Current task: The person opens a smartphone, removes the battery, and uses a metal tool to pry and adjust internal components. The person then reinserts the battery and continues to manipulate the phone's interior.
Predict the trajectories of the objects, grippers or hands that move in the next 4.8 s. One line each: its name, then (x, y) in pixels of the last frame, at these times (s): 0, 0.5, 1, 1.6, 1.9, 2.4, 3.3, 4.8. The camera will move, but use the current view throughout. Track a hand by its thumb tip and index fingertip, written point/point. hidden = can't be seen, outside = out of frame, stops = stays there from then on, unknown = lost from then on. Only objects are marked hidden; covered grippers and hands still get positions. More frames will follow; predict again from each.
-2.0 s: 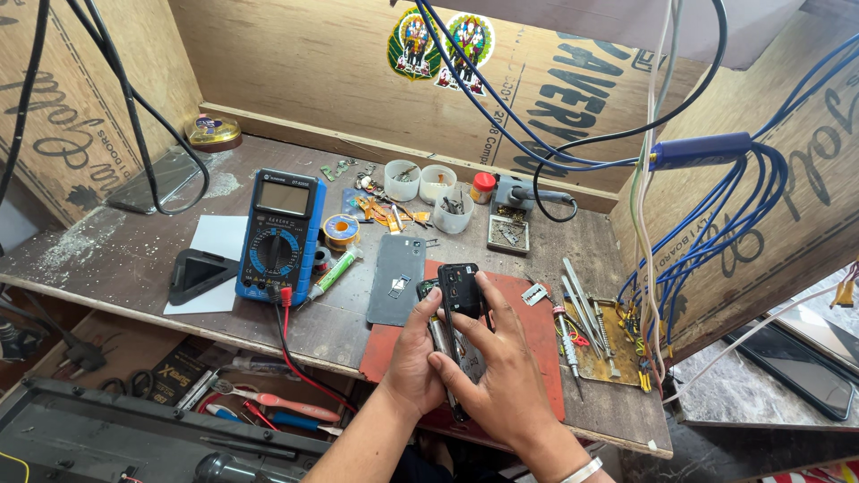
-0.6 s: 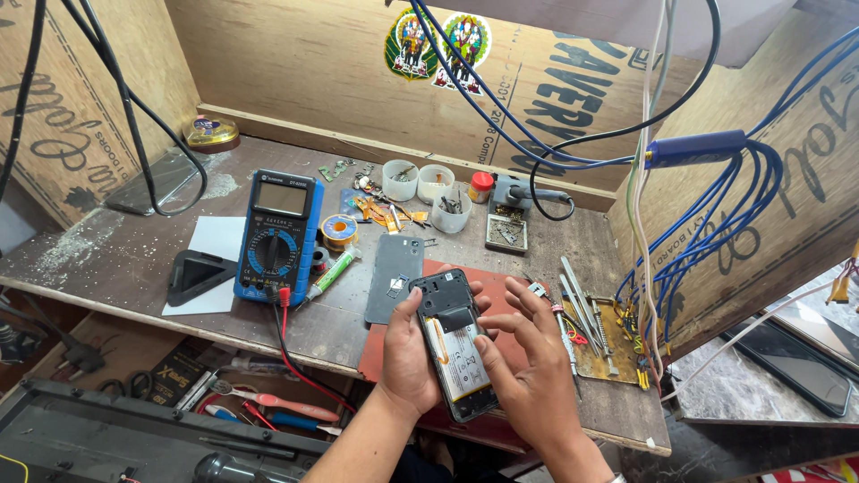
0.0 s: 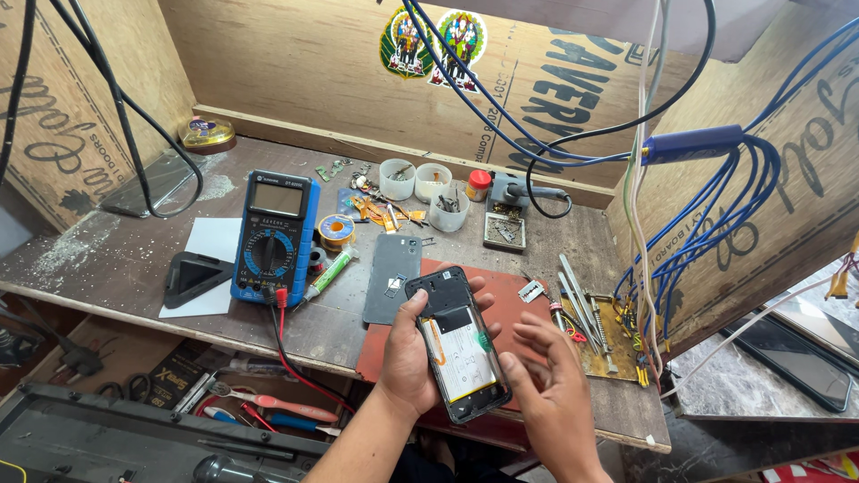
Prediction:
left hand: (421, 290)/(455, 267) (419, 292)/(458, 265) (421, 291)/(455, 264) (429, 289)/(455, 264) (429, 288)/(463, 269) (425, 288)/(458, 270) (433, 291)/(469, 278) (435, 292)/(456, 269)
right hand: (505, 358)/(515, 330) (502, 383)/(490, 364) (498, 388)/(489, 369) (509, 367)/(495, 367) (501, 350)/(506, 372) (506, 349)/(494, 364) (500, 344)/(504, 374) (495, 347)/(503, 348)

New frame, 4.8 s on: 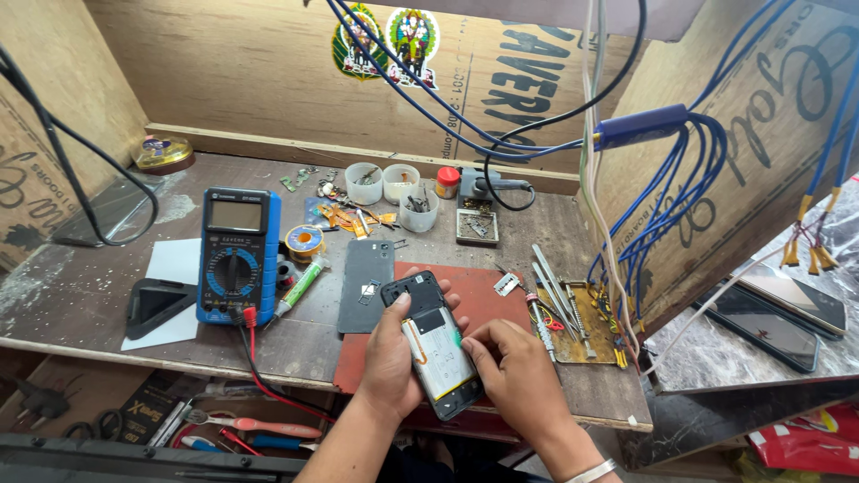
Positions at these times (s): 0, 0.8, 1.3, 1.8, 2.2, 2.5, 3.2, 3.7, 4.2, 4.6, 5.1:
left hand: (402, 296)/(422, 270) (397, 295)/(433, 280) (391, 295)/(426, 274) (392, 292)/(414, 261) (397, 294)/(418, 263) (403, 294)/(426, 266) (406, 296)/(425, 266) (406, 296)/(434, 272) stops
right hand: (466, 345)/(475, 345) (520, 386)/(522, 411) (482, 354)/(471, 342) (482, 336)/(487, 348) (484, 341)/(486, 351) (485, 339)/(492, 359) (477, 336)/(491, 365) (497, 330)/(492, 349) (488, 333)/(481, 321) (477, 318)/(476, 325) (479, 322)/(479, 330)

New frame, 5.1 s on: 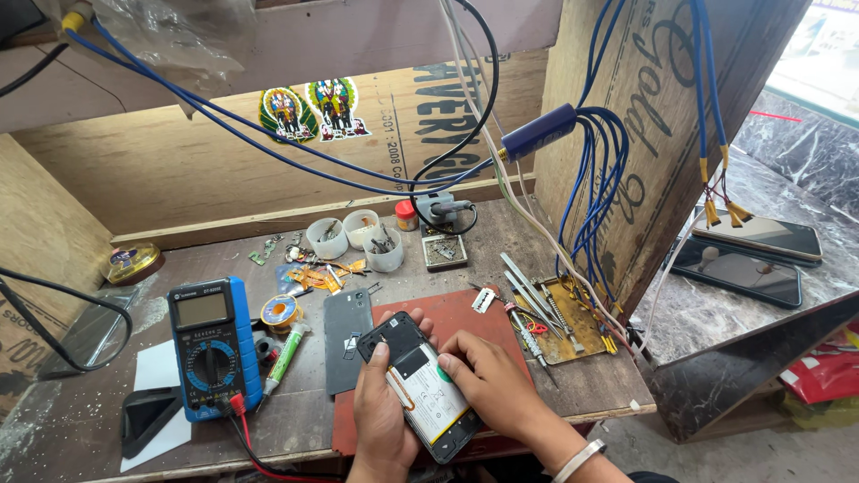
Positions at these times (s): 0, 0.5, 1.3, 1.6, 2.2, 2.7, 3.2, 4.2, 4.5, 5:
opened smartphone with exposed battery: (420, 385) (421, 387) (419, 388) (418, 389) (414, 386) (412, 372) (415, 395) (441, 395) stops
metal tweezers: (529, 302) (529, 302) (529, 302) (529, 302) (529, 302) (529, 302) (528, 298) (570, 358) (578, 382) (566, 394)
left hand: (379, 346)/(398, 315) (381, 346)/(401, 315) (385, 345)/(399, 314) (382, 346)/(396, 314) (373, 349)/(386, 315) (377, 347)/(367, 318) (391, 386)/(361, 354) (440, 411)/(417, 362) (456, 421)/(444, 382) (453, 422)/(443, 385)
right hand: (443, 355)/(449, 363) (449, 342)/(446, 345) (443, 362)/(457, 364) (446, 361)/(458, 359) (527, 433)/(529, 408) (573, 351)/(571, 335) (547, 329)/(549, 315) (531, 375)/(531, 368) (523, 382)/(520, 372) (518, 386)/(521, 382)

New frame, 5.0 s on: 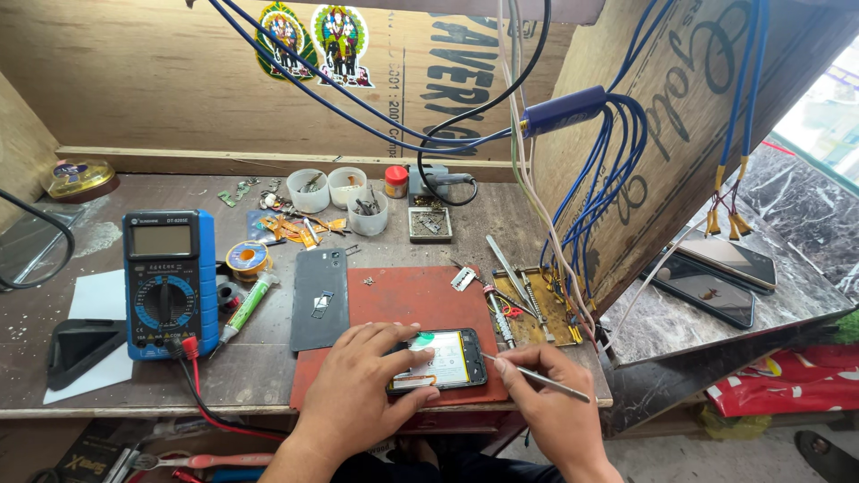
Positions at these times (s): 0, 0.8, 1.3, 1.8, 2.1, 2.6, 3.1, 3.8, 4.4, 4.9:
metal tweezers: (540, 378) (525, 397) (521, 395) (515, 382) (515, 376) (519, 381) (513, 377) (521, 374) (519, 365) (513, 349)
right hand: (500, 364)/(502, 361) (492, 369)/(496, 365) (489, 368)/(495, 365) (486, 358)/(490, 356) (488, 358)/(491, 353) (484, 354)/(487, 353) (485, 351)/(487, 348) (482, 344)/(485, 338) stops

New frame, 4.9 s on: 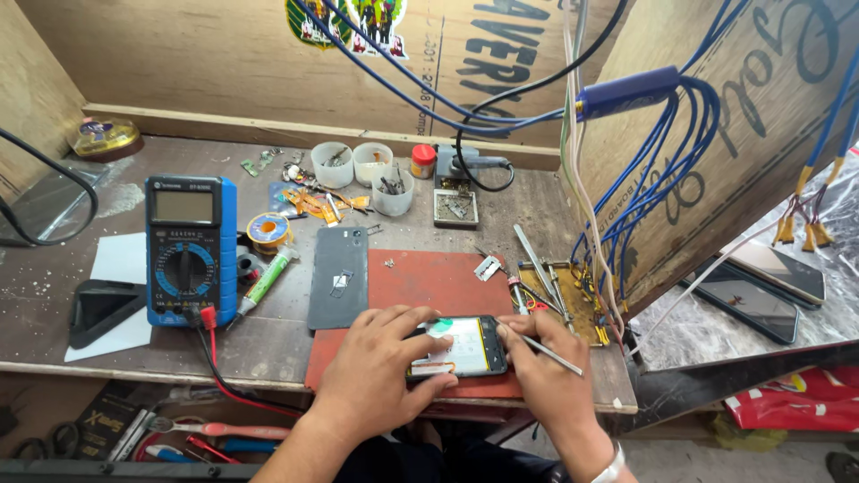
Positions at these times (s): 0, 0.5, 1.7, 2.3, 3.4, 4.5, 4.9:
metal tweezers: (542, 349) (550, 357) (553, 331) (556, 331) (572, 353) (575, 349) (558, 343)
left hand: (451, 383)/(442, 345) (449, 378)/(441, 340) (451, 380)/(442, 342) (454, 383)/(443, 345) (494, 324)/(494, 313) (513, 454)/(504, 433) (445, 386)/(430, 285)
right hand: (506, 335)/(508, 331) (504, 329)/(505, 330) (507, 321)/(508, 325) (512, 322)/(511, 319) (544, 324)/(532, 320) (540, 314)/(529, 315) (518, 322)/(517, 316)

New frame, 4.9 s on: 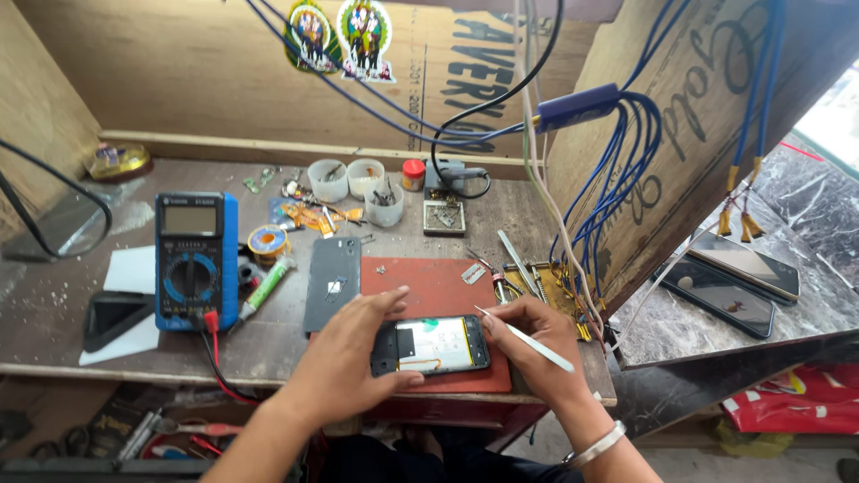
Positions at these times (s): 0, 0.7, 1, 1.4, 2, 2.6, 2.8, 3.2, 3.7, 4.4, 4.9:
metal tweezers: (529, 341) (522, 326) (518, 323) (514, 315) (522, 318) (520, 318) (518, 318) (519, 319) (518, 317) (505, 310) (540, 288)
left hand: (421, 381)/(404, 289) (406, 390)/(391, 293) (406, 388)/(393, 292) (405, 387)/(392, 293) (404, 384)/(391, 293) (406, 386)/(392, 295) (406, 387)/(393, 297) (405, 386)/(394, 296) (406, 386)/(393, 300) stops
right hand: (491, 323)/(491, 317) (483, 328)/(481, 323) (482, 326)/(481, 323) (475, 322)/(475, 320) (478, 322)/(480, 320) (475, 323)/(477, 321) (476, 324)/(478, 321) (474, 321)/(477, 321) (470, 323)/(473, 322) (460, 322)/(464, 320) (488, 299)/(487, 293)

